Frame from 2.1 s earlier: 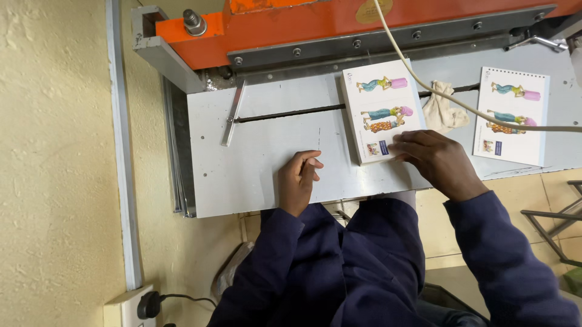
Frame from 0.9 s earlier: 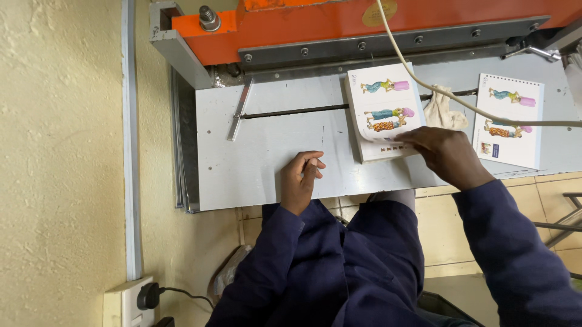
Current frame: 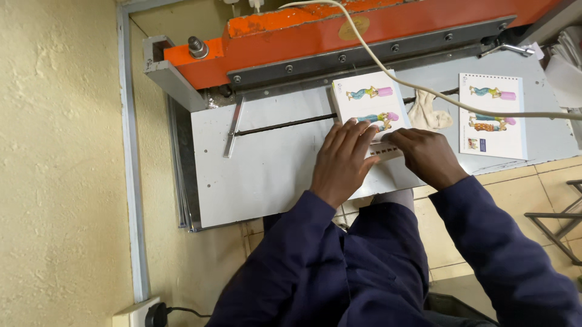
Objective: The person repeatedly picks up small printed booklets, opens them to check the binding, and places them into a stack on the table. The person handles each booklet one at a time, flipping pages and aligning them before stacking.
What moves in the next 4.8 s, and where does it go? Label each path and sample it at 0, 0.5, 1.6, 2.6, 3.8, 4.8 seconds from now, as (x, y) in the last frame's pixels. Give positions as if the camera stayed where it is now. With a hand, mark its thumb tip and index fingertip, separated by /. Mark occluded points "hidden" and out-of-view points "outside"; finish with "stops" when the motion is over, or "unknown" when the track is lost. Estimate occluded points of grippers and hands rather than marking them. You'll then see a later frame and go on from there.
left hand: (380, 157)/(375, 128) (370, 141)/(364, 141) (375, 140)/(364, 138) (371, 144)/(362, 141) (370, 145)/(365, 138) (368, 140)/(362, 141)
right hand: (400, 138)/(393, 144) (388, 160)/(388, 146) (393, 154)/(395, 142) (417, 143)/(417, 138) (394, 142)/(404, 133) (389, 143)/(408, 139)

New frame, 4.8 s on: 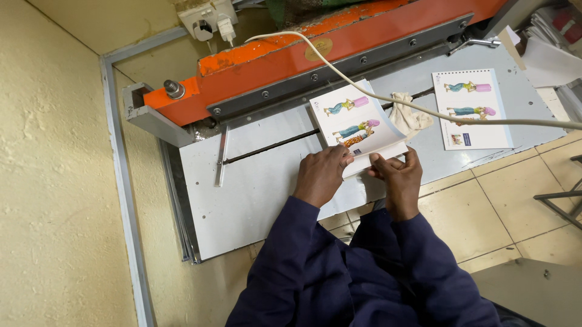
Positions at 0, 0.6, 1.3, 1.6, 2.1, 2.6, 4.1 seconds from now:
white booklet with illustrated figures: (356, 124) (354, 124) (355, 122) (354, 123) (353, 121) (354, 126) (292, 203)
left hand: (351, 155)/(346, 156) (350, 154)/(345, 156) (350, 158)/(344, 154) (353, 160)/(346, 155) (346, 156)/(345, 154) (357, 173)/(346, 157) (272, 216)/(264, 202)
right hand: (373, 154)/(392, 146) (372, 154)/(400, 133) (369, 153)/(398, 124) (372, 153)/(398, 121) (384, 147)/(403, 126) (373, 145)/(379, 142) (301, 203)/(297, 194)

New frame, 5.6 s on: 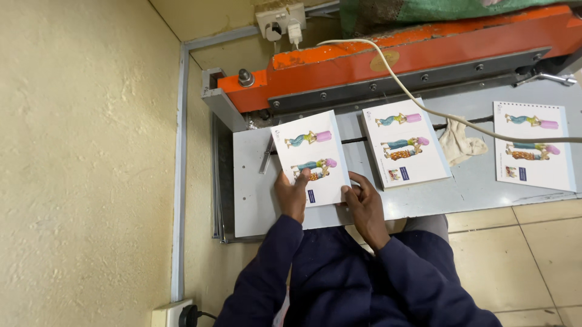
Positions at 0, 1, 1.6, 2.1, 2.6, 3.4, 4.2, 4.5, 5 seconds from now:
white booklet with illustrated figures: (311, 159) (305, 137) (305, 135) (306, 135) (305, 136) (349, 192) (550, 134) (548, 136) (554, 133)
left hand: (310, 170)/(299, 163) (283, 163)/(280, 153) (283, 161)/(279, 150) (283, 162)/(278, 151) (282, 162)/(278, 150) (317, 194)/(319, 182) (318, 188)/(325, 183) (321, 188)/(328, 184) (323, 189)/(330, 186)
right hand: (347, 187)/(345, 174) (335, 155)/(336, 141) (332, 153)/(335, 139) (333, 154)/(334, 141) (332, 155)/(335, 142) (375, 201)/(365, 189) (543, 151)/(553, 148) (550, 154)/(556, 150) (508, 171)/(539, 167)

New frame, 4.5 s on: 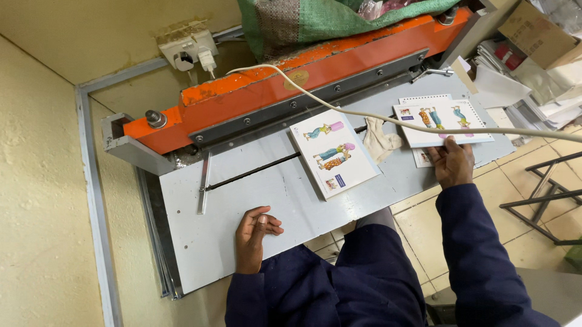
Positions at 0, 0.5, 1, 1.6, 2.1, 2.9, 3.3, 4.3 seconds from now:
white booklet with illustrated figures: (335, 153) (335, 153) (335, 153) (335, 153) (330, 147) (332, 145) (327, 141) (331, 145)
left hand: (263, 217)/(270, 210) (265, 217)/(272, 211) (268, 218)/(276, 214) (284, 219)/(292, 214) (352, 186)/(342, 172) (343, 179)/(335, 167) (334, 173)/(332, 165) (337, 180)/(333, 168)
right hand: (448, 137)/(452, 133) (421, 159)/(443, 152) (437, 159)/(446, 158) (360, 187)/(356, 174) (357, 182)/(357, 176) (359, 180)/(360, 175) (372, 159)/(375, 152) (359, 180)/(361, 171)

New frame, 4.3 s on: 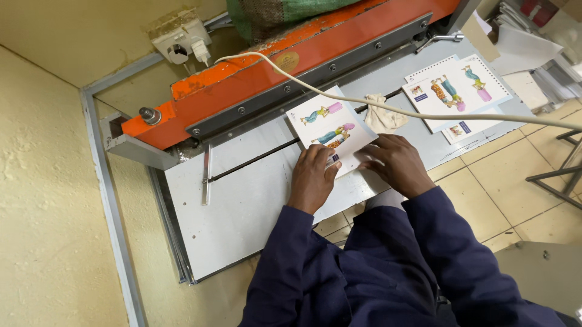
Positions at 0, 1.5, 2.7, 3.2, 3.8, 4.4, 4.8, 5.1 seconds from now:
white booklet with illustrated figures: (332, 128) (328, 126) (272, 209) (274, 203) (278, 206) (253, 194) (251, 169) (243, 164)
left hand: (338, 164)/(333, 152) (336, 162)/(331, 154) (248, 218)/(252, 204) (249, 222)/(251, 211) (257, 220)/(257, 219) (249, 200)/(243, 198) (242, 170)/(237, 171) (232, 189)/(233, 186)
right hand: (361, 163)/(363, 153) (361, 152)/(363, 151) (309, 223)/(303, 216) (299, 205)/(294, 197) (296, 205)/(294, 198) (297, 202)/(291, 195) (277, 182)/(271, 178) (272, 172)/(270, 169)

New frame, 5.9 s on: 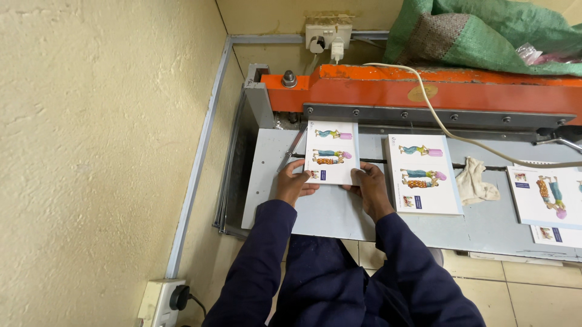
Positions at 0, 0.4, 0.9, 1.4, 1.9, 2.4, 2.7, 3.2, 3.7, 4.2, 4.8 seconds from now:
white booklet with illustrated figures: (332, 153) (332, 148) (332, 148) (333, 147) (334, 148) (333, 147) (333, 147) (344, 186) (414, 197) (578, 198) (564, 199)
left hand: (308, 172)/(303, 160) (308, 168)/(303, 155) (308, 168)/(302, 156) (309, 167)/(303, 154) (309, 167)/(303, 153) (308, 167)/(303, 153) (308, 166)/(304, 152) (323, 202)/(326, 195) (396, 230)/(402, 224) (352, 197)/(360, 201) (356, 203)/(364, 208)
right hand: (353, 170)/(356, 167) (354, 167)/(359, 157) (353, 166)/(359, 154) (354, 165)/(360, 153) (355, 164)/(361, 154) (354, 165)/(360, 153) (353, 163)/(359, 153) (374, 209)/(373, 193) (436, 234)/(432, 232) outside (581, 232)/outside

